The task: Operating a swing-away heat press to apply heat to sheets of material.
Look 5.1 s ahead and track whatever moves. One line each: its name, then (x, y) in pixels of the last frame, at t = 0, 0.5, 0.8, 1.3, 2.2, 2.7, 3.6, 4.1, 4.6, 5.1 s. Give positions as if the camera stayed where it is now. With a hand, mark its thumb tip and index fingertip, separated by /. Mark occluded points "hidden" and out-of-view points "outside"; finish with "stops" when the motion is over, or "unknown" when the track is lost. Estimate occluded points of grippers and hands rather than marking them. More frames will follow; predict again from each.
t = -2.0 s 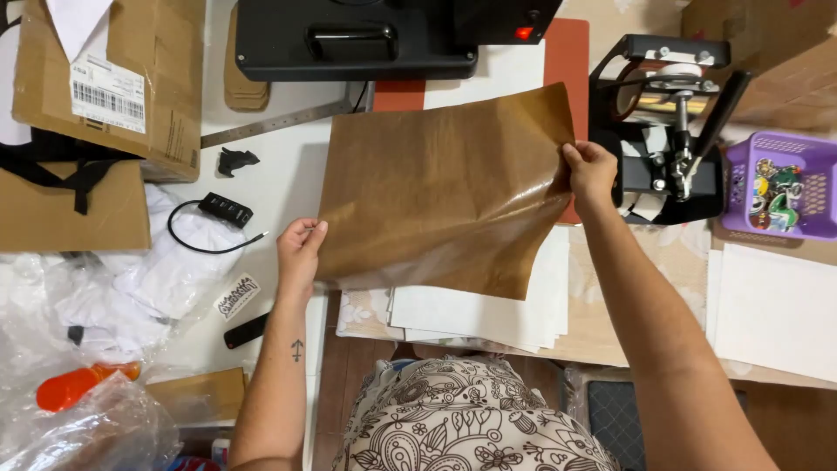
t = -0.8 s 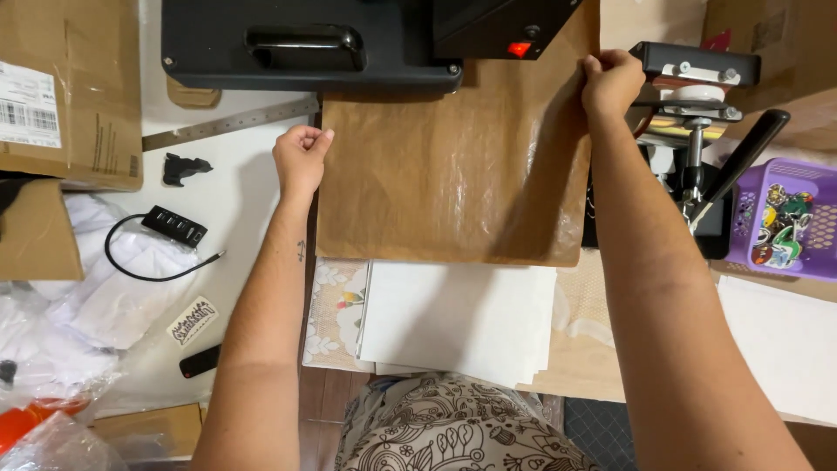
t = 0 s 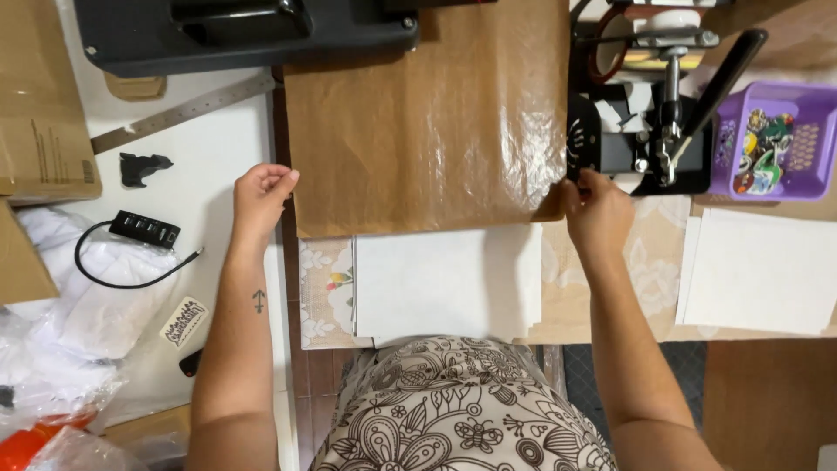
brown Teflon sheet: (429, 105) (439, 125) (440, 128) (452, 129) (441, 122) (566, 267) (566, 267) (566, 267) (566, 267) hidden
black heat press head with lever: (249, 24) (249, 24) (249, 24) (249, 24) (249, 24) (249, 24) (298, 65) (382, 74) (383, 80) (435, 99)
left hand: (296, 172)/(290, 173) (291, 168)/(290, 171) (292, 173)/(291, 175) (292, 168)/(290, 172) (303, 176)/(299, 181) (205, 31)/outside (426, 173)/(368, 121) (291, 7)/(296, 11) outside (287, 46)/(276, 47)
right hand: (565, 183)/(580, 176) (575, 182)/(589, 173) (557, 211)/(577, 194) (589, 172)/(613, 151) (566, 207)/(581, 201) (584, 213)/(601, 204) (420, 197)/(448, 137) (491, 140)/(545, 86) (496, 143)/(555, 76) (565, 119)/(614, 41)

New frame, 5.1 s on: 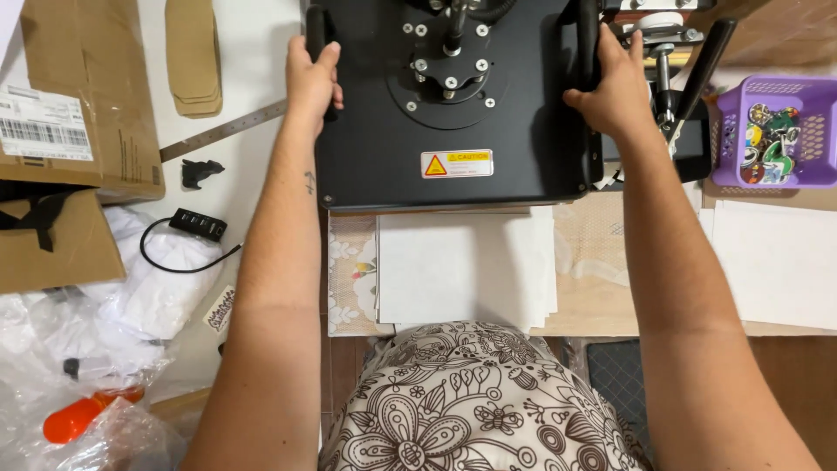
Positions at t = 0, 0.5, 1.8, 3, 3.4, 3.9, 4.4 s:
black heat press head with lever: (452, 81) (450, 77) (449, 76) (438, 89) (442, 80) (468, 84) (475, 90)
left hand: (332, 45)/(322, 47) (337, 42)/(325, 44) (341, 47)/(334, 46) (344, 71)/(336, 69) (348, 67)/(334, 65) (346, 65)/(336, 70) (347, 65)/(339, 72)
right hand: (567, 96)/(605, 25) (537, 80)/(585, 5) unknown

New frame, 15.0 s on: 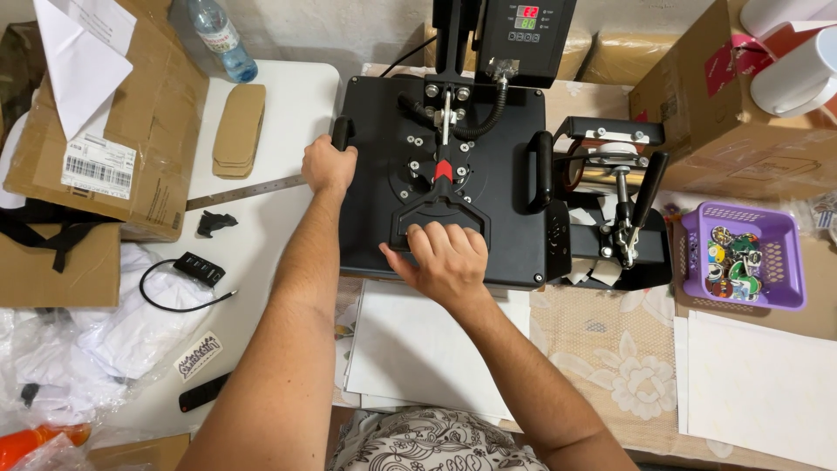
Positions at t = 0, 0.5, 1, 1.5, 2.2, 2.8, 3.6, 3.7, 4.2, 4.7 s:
black heat press head with lever: (443, 177) (444, 178) (445, 177) (444, 177) (444, 177) (443, 177) (442, 177) (441, 177) (434, 179) (421, 174)

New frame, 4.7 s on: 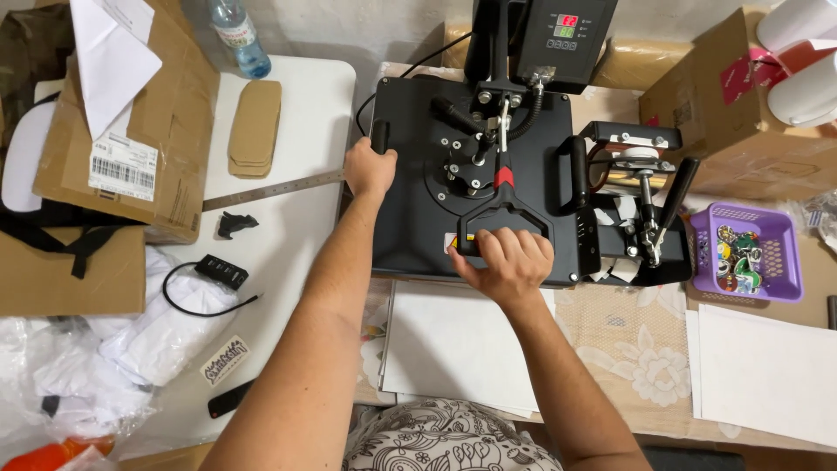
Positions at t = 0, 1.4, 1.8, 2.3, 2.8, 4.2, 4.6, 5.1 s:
black heat press head with lever: (471, 177) (501, 172) (504, 170) (498, 173) (482, 177) (490, 175) stops
right hand: (451, 249)/(482, 243) (476, 253)/(486, 231) (473, 253)/(482, 233) (478, 254)/(487, 231) (460, 253)/(481, 234) stops

